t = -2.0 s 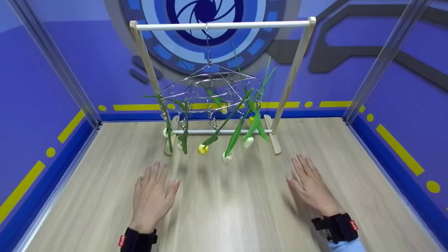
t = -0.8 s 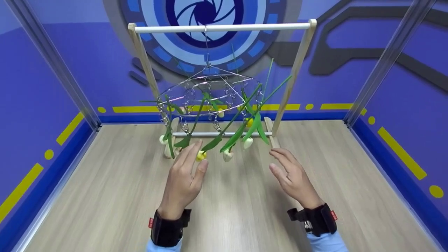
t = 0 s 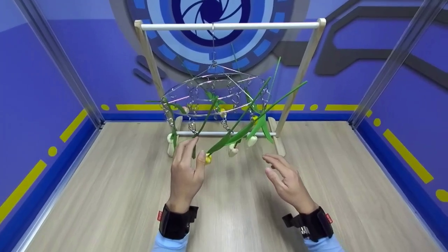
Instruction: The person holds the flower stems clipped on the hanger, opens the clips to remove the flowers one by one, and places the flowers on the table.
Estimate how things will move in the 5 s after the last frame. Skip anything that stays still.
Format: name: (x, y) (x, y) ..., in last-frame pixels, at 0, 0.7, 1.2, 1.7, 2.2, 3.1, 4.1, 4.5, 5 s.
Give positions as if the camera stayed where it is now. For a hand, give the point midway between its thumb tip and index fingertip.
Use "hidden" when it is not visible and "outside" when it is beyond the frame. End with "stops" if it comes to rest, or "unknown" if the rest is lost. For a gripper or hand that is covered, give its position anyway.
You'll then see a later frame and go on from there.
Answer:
cream tulip: (197, 135) (197, 135) (200, 137) (203, 139) (211, 141) (220, 143) (229, 145) stops
left hand: (203, 147) (198, 144) (201, 145) (203, 145) (209, 147) (216, 149) (223, 148) (223, 141) (221, 135)
right hand: (267, 165) (253, 166) (240, 156) (230, 149) (224, 147) (224, 147) (228, 153) stops

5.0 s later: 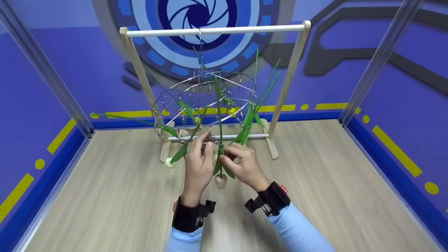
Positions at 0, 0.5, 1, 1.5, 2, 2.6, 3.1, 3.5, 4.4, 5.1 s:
cream tulip: (221, 148) (221, 148) (222, 148) (223, 148) (222, 147) (223, 148) (223, 149) (223, 149) (228, 151) (233, 153)
right hand: (224, 158) (224, 159) (225, 157) (225, 157) (225, 157) (225, 158) (225, 158) (226, 159) (229, 159) (235, 164)

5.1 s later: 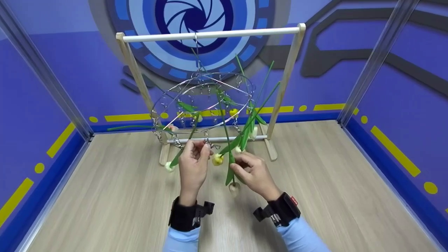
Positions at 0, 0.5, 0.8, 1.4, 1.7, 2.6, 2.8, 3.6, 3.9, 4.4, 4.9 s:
cream tulip: (231, 155) (247, 159) (254, 159) (269, 156) (275, 157) (296, 156) (299, 155) (304, 158) (305, 160) (304, 165) (302, 170)
left hand: (210, 147) (211, 145) (214, 147) (218, 156) (226, 160) (247, 170) (249, 171) (251, 173) (251, 173) (254, 177) (256, 179)
right hand: (233, 166) (248, 168) (255, 168) (270, 165) (275, 167) (296, 165) (300, 165) (304, 169) (307, 170) (308, 173) (305, 177)

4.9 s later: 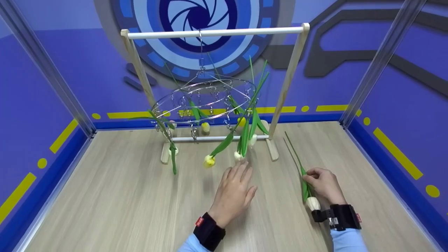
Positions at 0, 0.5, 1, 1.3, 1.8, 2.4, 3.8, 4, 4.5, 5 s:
left hand: (257, 179) (258, 182) (258, 181) (257, 181) (257, 180) (255, 178) (235, 150) (235, 144) (232, 132) (236, 126)
right hand: (306, 178) (306, 180) (307, 182) (307, 183) (309, 183) (311, 181) (272, 162) (264, 158) (248, 148) (239, 140)

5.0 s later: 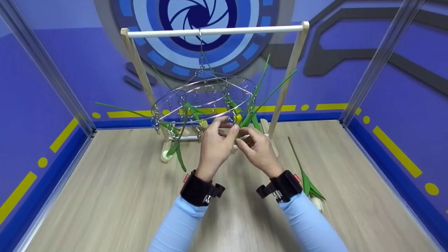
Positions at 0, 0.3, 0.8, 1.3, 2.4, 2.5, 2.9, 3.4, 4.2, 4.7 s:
yellow tulip: (240, 131) (240, 132) (240, 134) (241, 137) (241, 140) (240, 140) (240, 141) (242, 141) stops
left hand: (236, 125) (238, 124) (238, 125) (236, 127) (235, 133) stops
right hand: (238, 138) (236, 139) (237, 143) (237, 145) (240, 150) stops

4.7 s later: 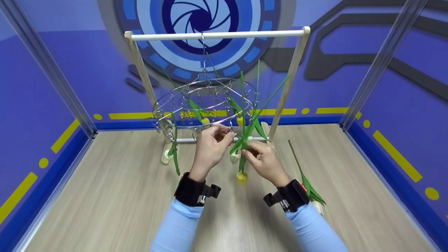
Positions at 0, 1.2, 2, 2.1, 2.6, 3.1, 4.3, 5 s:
yellow tulip: (245, 145) (256, 150) (274, 149) (277, 149) (294, 150) (306, 154) (304, 162) (299, 168)
left hand: (236, 136) (232, 129) (229, 135) (229, 136) (229, 148) (233, 159) (235, 169) (238, 174)
right hand: (244, 153) (258, 161) (275, 160) (277, 160) (292, 161) (303, 167) (304, 173) (299, 176)

